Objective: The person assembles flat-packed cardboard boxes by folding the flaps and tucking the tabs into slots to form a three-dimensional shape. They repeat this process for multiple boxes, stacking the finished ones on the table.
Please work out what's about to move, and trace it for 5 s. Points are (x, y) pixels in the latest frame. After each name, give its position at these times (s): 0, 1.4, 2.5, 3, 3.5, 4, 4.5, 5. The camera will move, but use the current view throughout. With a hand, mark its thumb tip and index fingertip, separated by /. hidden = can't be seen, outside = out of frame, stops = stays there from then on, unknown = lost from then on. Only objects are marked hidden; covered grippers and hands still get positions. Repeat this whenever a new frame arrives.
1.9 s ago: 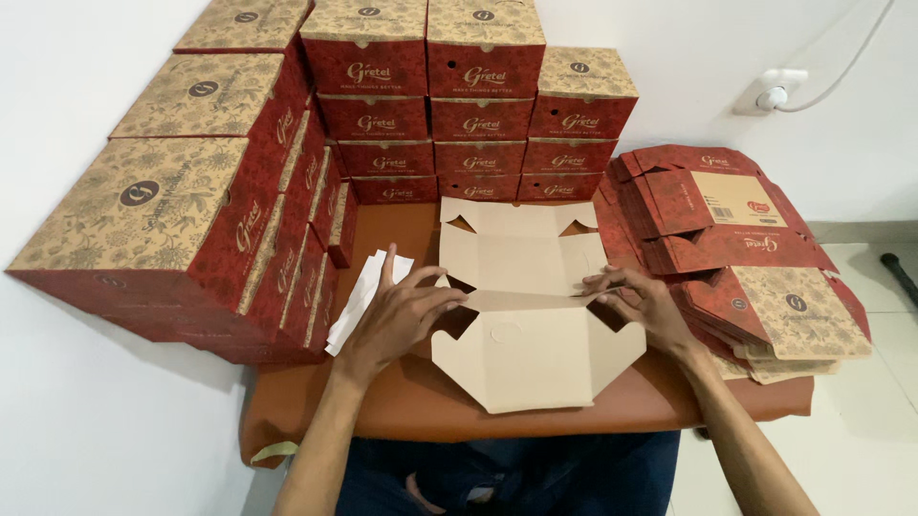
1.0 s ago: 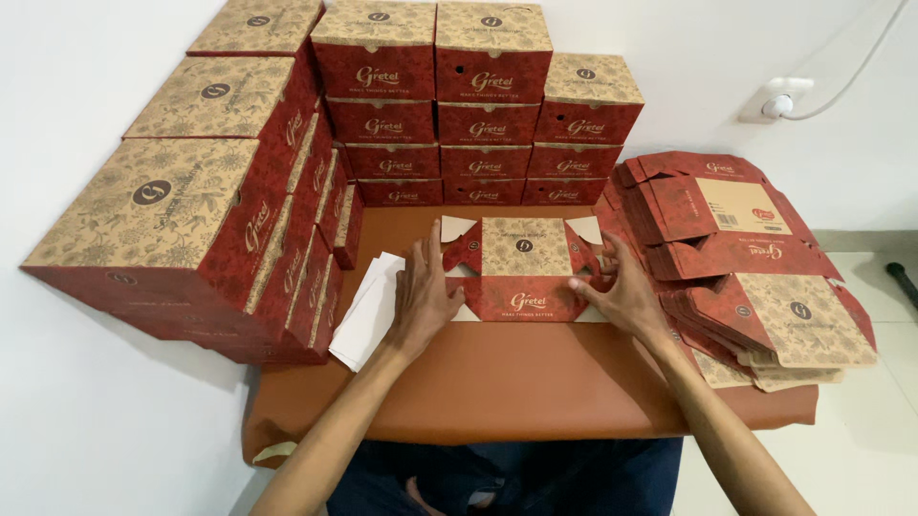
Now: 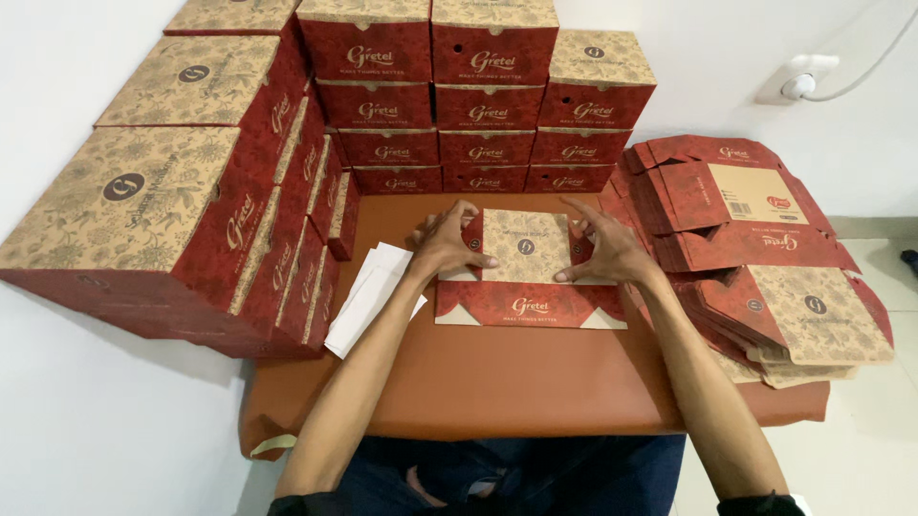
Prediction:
red and tan cardboard box: (528, 268) (528, 271) (521, 281) (519, 280) (516, 282) (524, 287) stops
left hand: (495, 265)/(477, 216) (478, 280)/(492, 270) (504, 323)/(500, 292) (507, 326)/(499, 292) (471, 320)/(437, 277) (541, 352)/(524, 312) (536, 352)/(523, 314) (528, 352)/(518, 300)
right hand: (556, 285)/(560, 199) (579, 282)/(580, 276) (585, 314)/(606, 276) (533, 322)/(531, 302) (537, 323)/(533, 304) (539, 326)/(533, 307) stops

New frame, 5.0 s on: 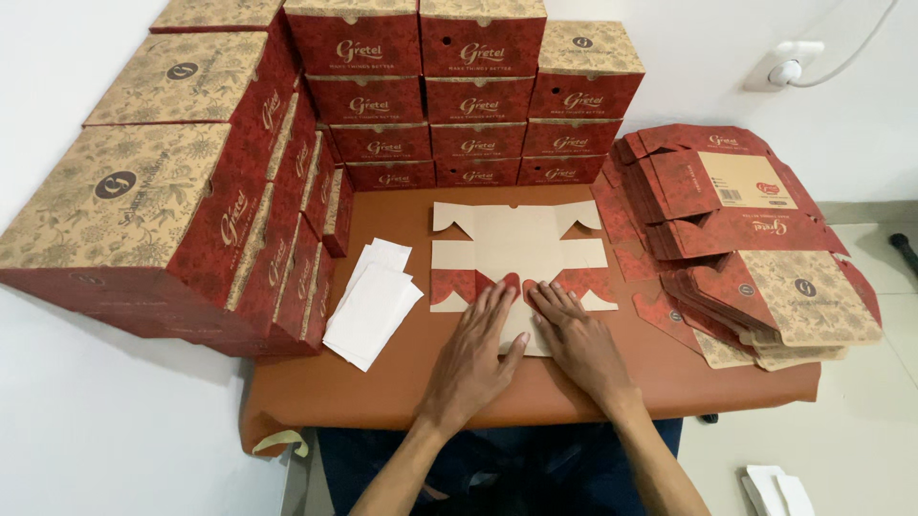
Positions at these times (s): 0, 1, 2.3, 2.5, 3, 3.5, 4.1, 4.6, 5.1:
red and tan cardboard box: (518, 277) (520, 277) (527, 268) (528, 283) (536, 302) (528, 295) (530, 280) stops
left hand: (525, 339)/(515, 288) (484, 329)/(463, 293) (523, 316)/(475, 262) (511, 331)/(476, 263) (485, 299)/(499, 268) (514, 280)/(507, 244) (548, 290)/(544, 239) (549, 293)/(544, 239) (449, 315)/(416, 309)
right hand: (534, 319)/(529, 290) (572, 336)/(579, 294) (586, 287)/(589, 258) (587, 316)/(590, 295) (586, 311)/(584, 286) (561, 365)/(564, 325) (596, 355)/(639, 316) (536, 359)/(541, 330) (540, 360)/(538, 331)

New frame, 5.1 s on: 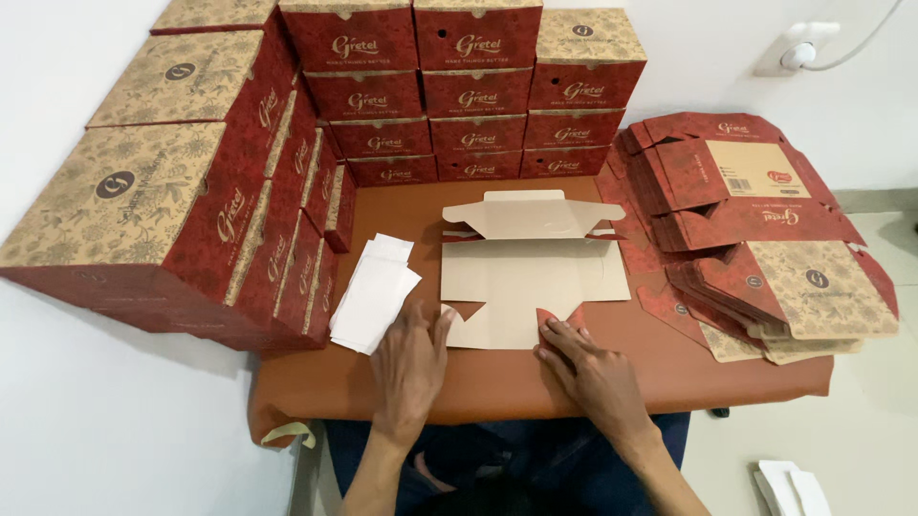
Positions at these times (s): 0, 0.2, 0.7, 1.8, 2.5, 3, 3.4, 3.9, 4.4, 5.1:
red and tan cardboard box: (528, 272) (532, 271) (534, 266) (532, 247) (534, 256) (538, 277) stops
left hand: (451, 311)/(419, 304) (497, 334)/(476, 295) (498, 335)/(505, 276) (507, 268)/(490, 272) (504, 288)/(498, 269) (528, 328)/(531, 305) (531, 366)/(533, 327) (531, 365)/(532, 327) (521, 302)/(519, 310) (522, 290)/(520, 276)
right hand: (543, 356)/(542, 326) (541, 359)/(541, 318) (551, 351)/(551, 304) (577, 273)/(586, 265) (583, 261)/(582, 255) (583, 273)/(584, 245) (590, 277)/(599, 236) (579, 290)/(589, 243) (525, 295)/(540, 275) (542, 306)/(538, 275)

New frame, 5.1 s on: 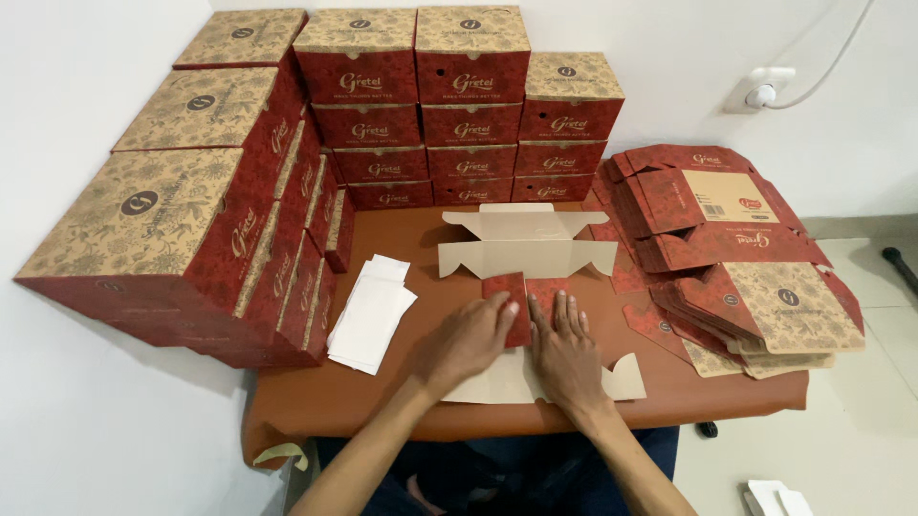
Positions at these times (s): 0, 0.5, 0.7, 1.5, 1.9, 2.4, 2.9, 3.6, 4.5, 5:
red and tan cardboard box: (526, 301) (527, 302) (524, 302) (517, 303) (516, 296) (526, 288) (511, 288) (510, 280) stops
left hand: (514, 309)/(511, 297) (525, 361)/(531, 287) (504, 347)/(515, 296) (451, 307)/(458, 274) (457, 264)/(478, 256) (487, 245)/(500, 239) (406, 342)/(453, 321) (482, 322)/(484, 313) (505, 324)/(504, 314) (506, 322)/(500, 316)
right hand: (533, 326)/(529, 296) (528, 325)/(527, 297) (538, 319)/(524, 296) (588, 277)/(600, 263) (591, 338)/(592, 317) (586, 345)/(596, 321) (531, 320)/(533, 310) (531, 317)/(530, 316) stops

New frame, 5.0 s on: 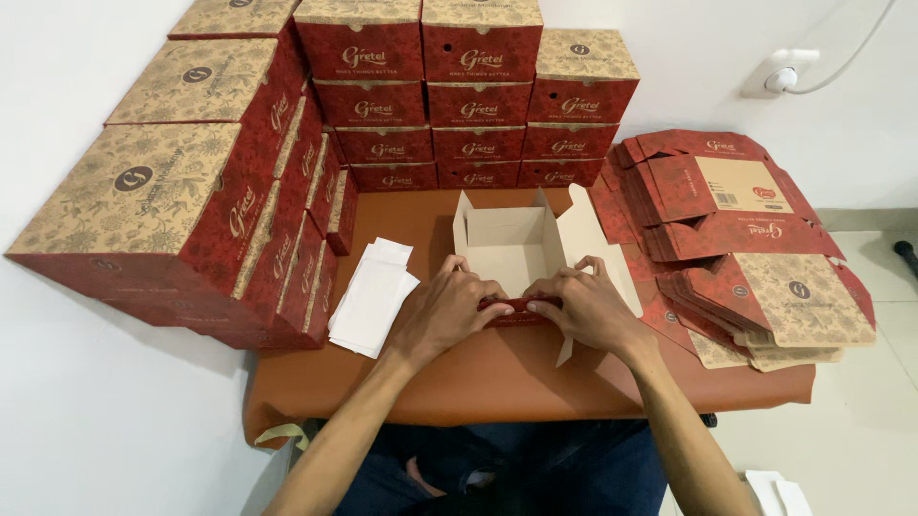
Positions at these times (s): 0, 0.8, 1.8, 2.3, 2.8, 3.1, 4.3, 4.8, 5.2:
red and tan cardboard box: (515, 264) (515, 262) (519, 262) (517, 260) (516, 260) (516, 260) (525, 290) (536, 284) (511, 270)
left hand: (509, 309)/(503, 303) (501, 315)/(500, 306) (504, 320)/(508, 303) (503, 318)/(506, 301) (501, 318)/(505, 306) (501, 312)/(500, 308) (437, 273)/(474, 261) (468, 302)/(476, 301) (488, 319)/(484, 317)
right hand: (535, 308)/(534, 305) (547, 328)/(532, 298) (544, 301)/(556, 293) (527, 312)/(532, 297) (523, 314)/(530, 307) (521, 311)/(526, 311) (572, 307)/(572, 300) (537, 349)/(530, 328) (537, 352)/(536, 328)

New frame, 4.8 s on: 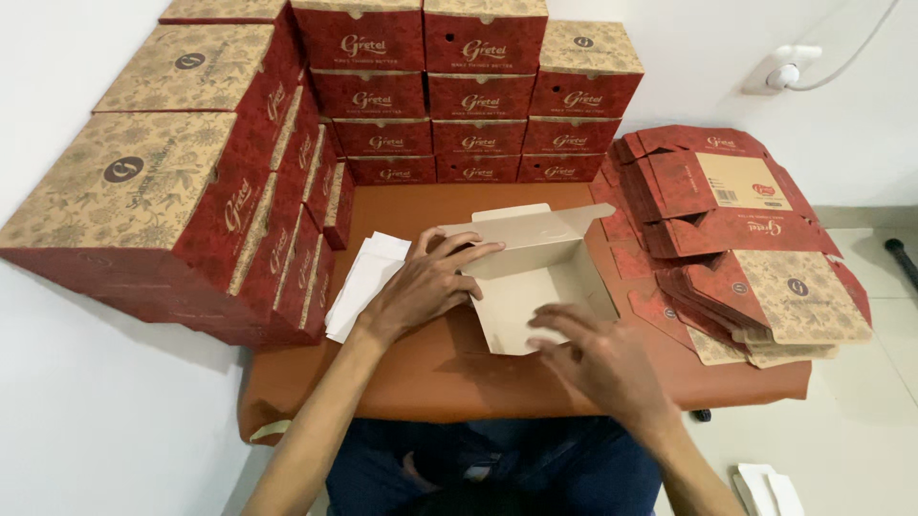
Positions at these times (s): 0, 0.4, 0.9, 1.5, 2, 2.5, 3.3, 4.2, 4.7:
red and tan cardboard box: (536, 281) (511, 266) (519, 253) (521, 252) (521, 253) (520, 253) (522, 249) (532, 264) (528, 262)
left hand: (468, 298)/(476, 297) (488, 315)/(484, 314) (500, 299)/(497, 291) (503, 306)/(518, 273) (466, 294)/(502, 280) (493, 281)/(501, 269) (508, 297)/(503, 284) (483, 266)/(494, 263) (510, 306)/(513, 297)
right hand: (537, 347)/(531, 325) (537, 349)/(536, 325) (555, 289)/(568, 291) (545, 296)/(555, 286) (545, 302)/(554, 294) (547, 300)/(551, 291) (541, 300)/(550, 287) (544, 312)/(556, 301) (534, 317)/(545, 294)

